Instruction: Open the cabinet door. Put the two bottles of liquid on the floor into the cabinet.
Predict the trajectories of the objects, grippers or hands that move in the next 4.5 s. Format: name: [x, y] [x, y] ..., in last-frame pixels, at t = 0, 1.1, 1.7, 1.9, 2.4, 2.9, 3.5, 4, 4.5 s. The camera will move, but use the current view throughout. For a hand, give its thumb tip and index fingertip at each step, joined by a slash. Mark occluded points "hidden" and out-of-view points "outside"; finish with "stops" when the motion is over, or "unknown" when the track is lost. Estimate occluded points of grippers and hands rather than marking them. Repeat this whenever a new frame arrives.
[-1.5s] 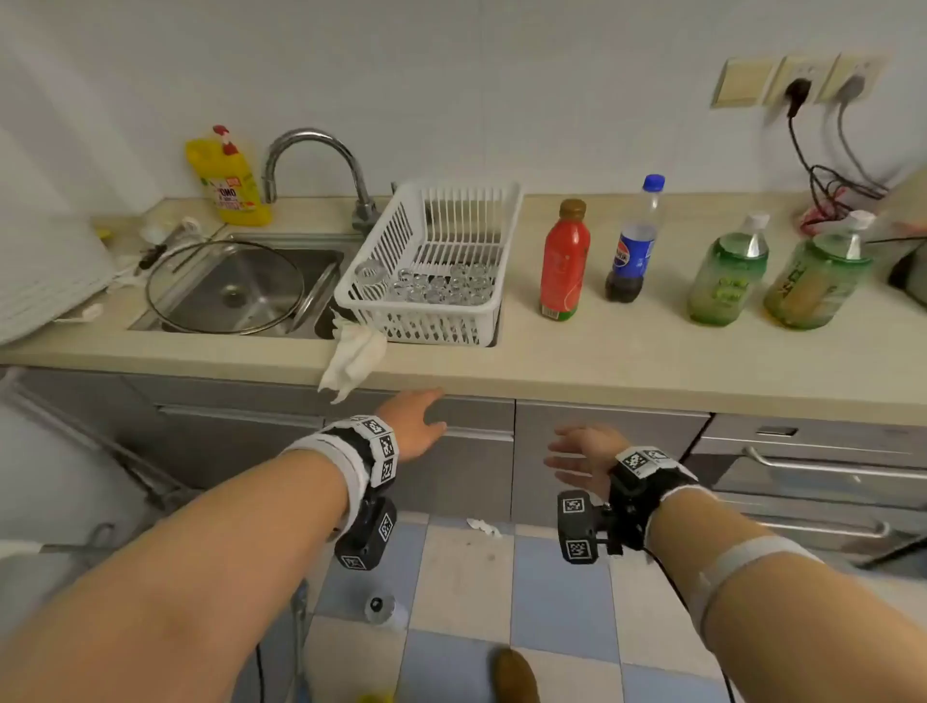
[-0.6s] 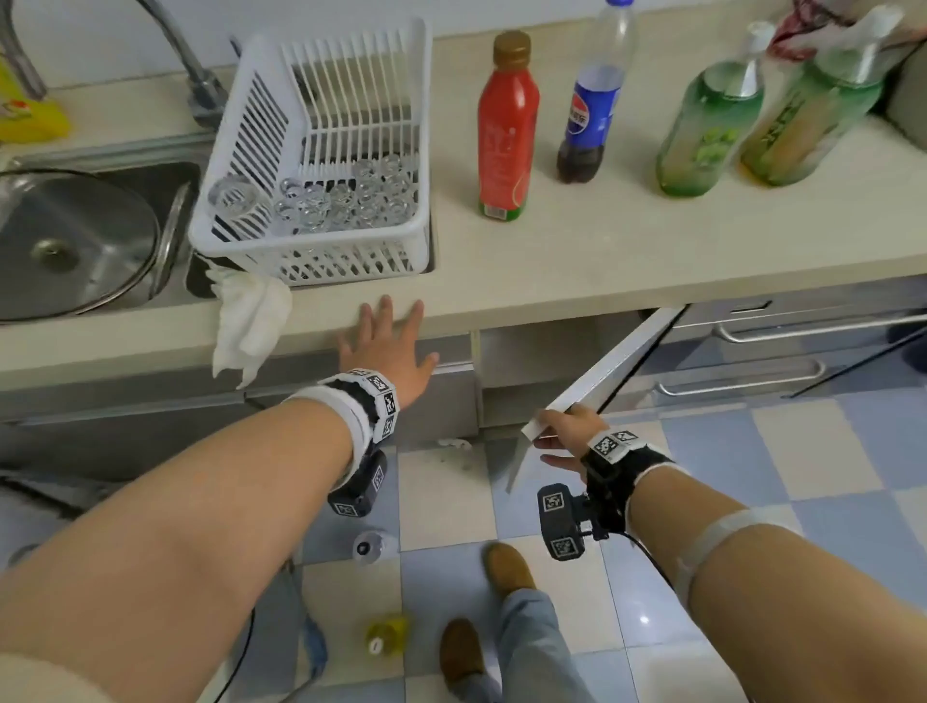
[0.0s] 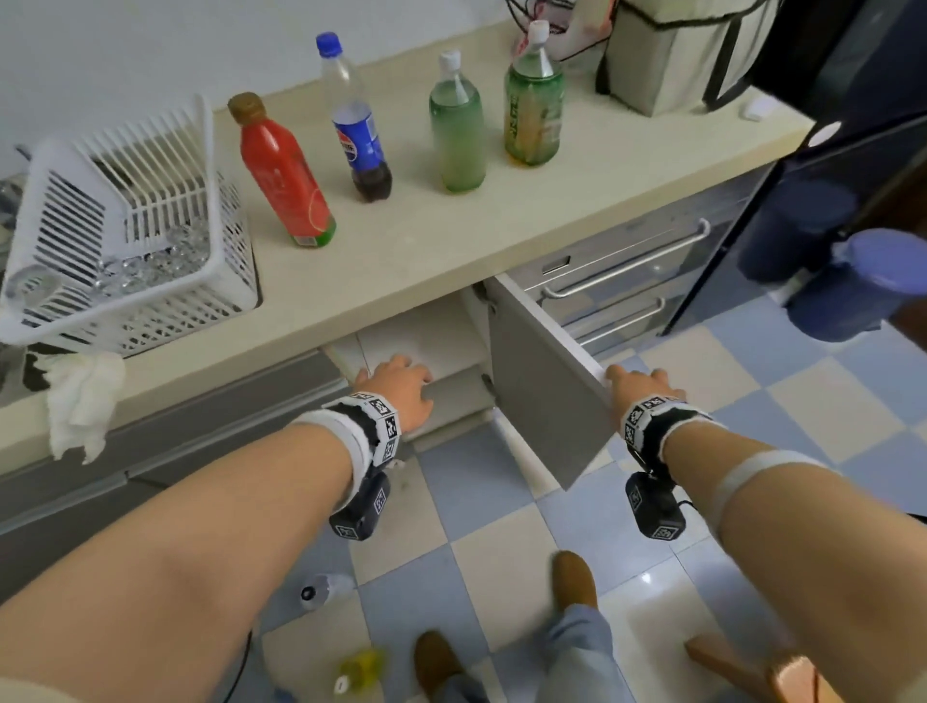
grey cabinet door: [547, 384] [528, 406] stops
yellow drink bottle with white cap: [359, 671] [359, 671] [359, 671] [359, 671] [355, 672] [317, 611] [392, 417] [397, 356] [382, 329]
clear bottle with black cap: [326, 590] [326, 590] [326, 590] [326, 590] [323, 589] [360, 535] [428, 373] [431, 333] [409, 306]
left hand: [427, 400]/[429, 380] [296, 557]/[288, 530] outside [350, 700]/outside [369, 670]/[335, 684] [327, 606]/[300, 613] [404, 436]/[370, 407] [412, 366]/[375, 347] [390, 338]/[365, 338]
right hand: [636, 414]/[614, 381] [405, 462]/[406, 451] [345, 618]/[339, 594] [346, 614]/[326, 582] [329, 611]/[315, 580] [347, 560]/[352, 516] [411, 391]/[431, 358] [418, 348]/[436, 321] [401, 331]/[420, 311]

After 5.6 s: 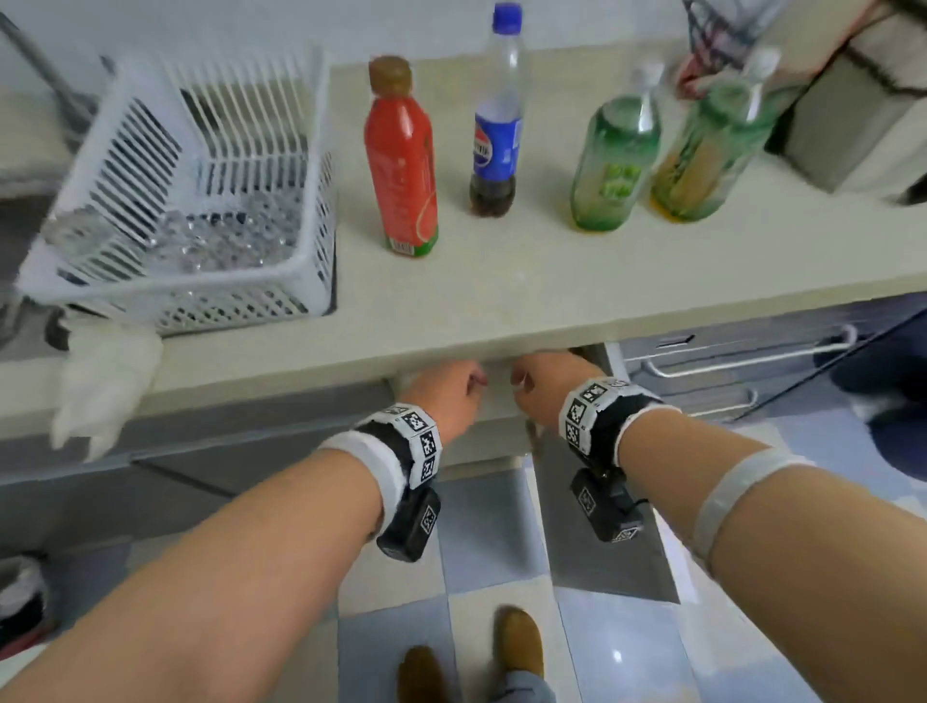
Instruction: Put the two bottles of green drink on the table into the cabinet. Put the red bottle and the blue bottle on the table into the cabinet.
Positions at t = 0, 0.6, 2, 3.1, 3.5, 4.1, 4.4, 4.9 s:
green drink bottle with lime label: [616, 157] [616, 157] [558, 283] [446, 398] [472, 380] [472, 368] stops
green tea bottle with white cap: [713, 145] [713, 145] [674, 241] [492, 384] [507, 370] [513, 363] stops
left hand: [477, 386]/[489, 383] [604, 228]/[580, 161] [561, 323]/[515, 221] [470, 409]/[442, 380] [498, 381]/[467, 354] [482, 389]/[466, 370] [465, 422]/[469, 413] [405, 244]/[362, 175]
right hand: [522, 390]/[515, 383] [726, 247]/[743, 216] [632, 251]/[696, 218] [493, 391]/[521, 366] [494, 368]/[534, 348] [513, 376]/[526, 371] [513, 400]/[515, 403] [523, 239]/[552, 203]

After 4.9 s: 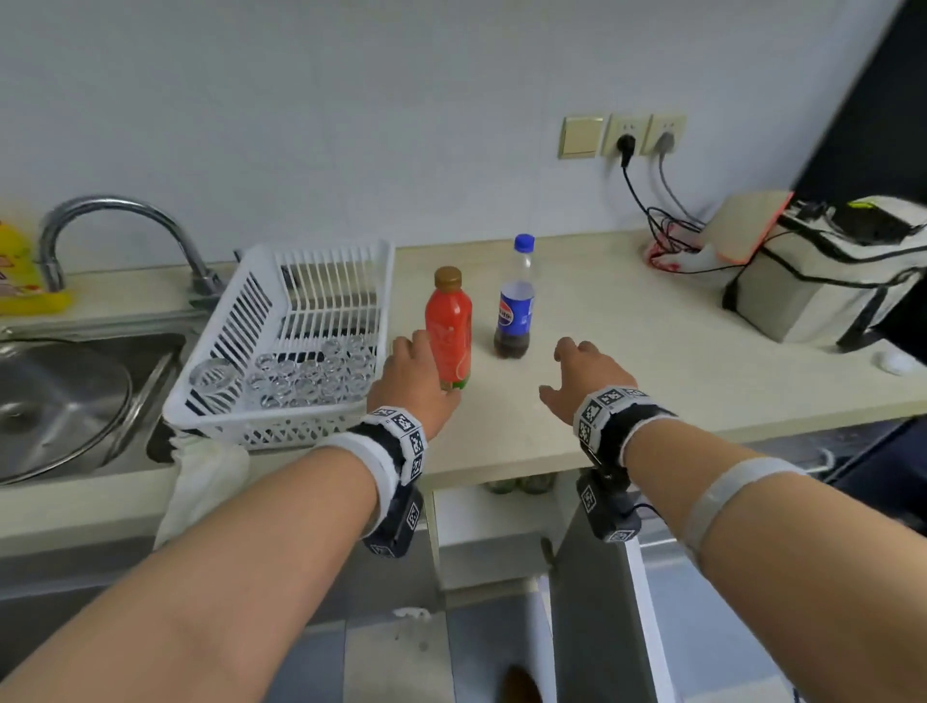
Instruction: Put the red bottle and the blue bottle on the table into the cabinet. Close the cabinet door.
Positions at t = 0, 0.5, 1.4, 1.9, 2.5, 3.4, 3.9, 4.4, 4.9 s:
grey cabinet door: [601, 609] [601, 609] [601, 609] [601, 609] [601, 609] [601, 609] [580, 591] [515, 590] [505, 538]
red bottle with gold cap: [449, 328] [444, 336] [493, 451] [451, 569] [471, 517] [475, 495] [475, 495] [475, 495] hidden
Pepsi bottle with blue cap: [516, 302] [513, 307] [560, 476] [540, 573] [539, 529] [506, 496] [506, 496] [506, 496] hidden
left hand: [457, 390]/[428, 343] [478, 330]/[437, 295] [498, 489]/[483, 424] [461, 599]/[455, 549] [484, 537]/[466, 504] [483, 527]/[463, 496] [498, 571]/[505, 566] [395, 558]/[403, 554] [353, 535]/[360, 526]
right hand: [542, 388]/[561, 362] [500, 304]/[538, 277] [538, 471]/[576, 461] [518, 577]/[555, 572] [523, 535]/[550, 528] [511, 521]/[528, 519] [607, 636]/[638, 601] [482, 611]/[496, 607] [443, 558]/[457, 522]

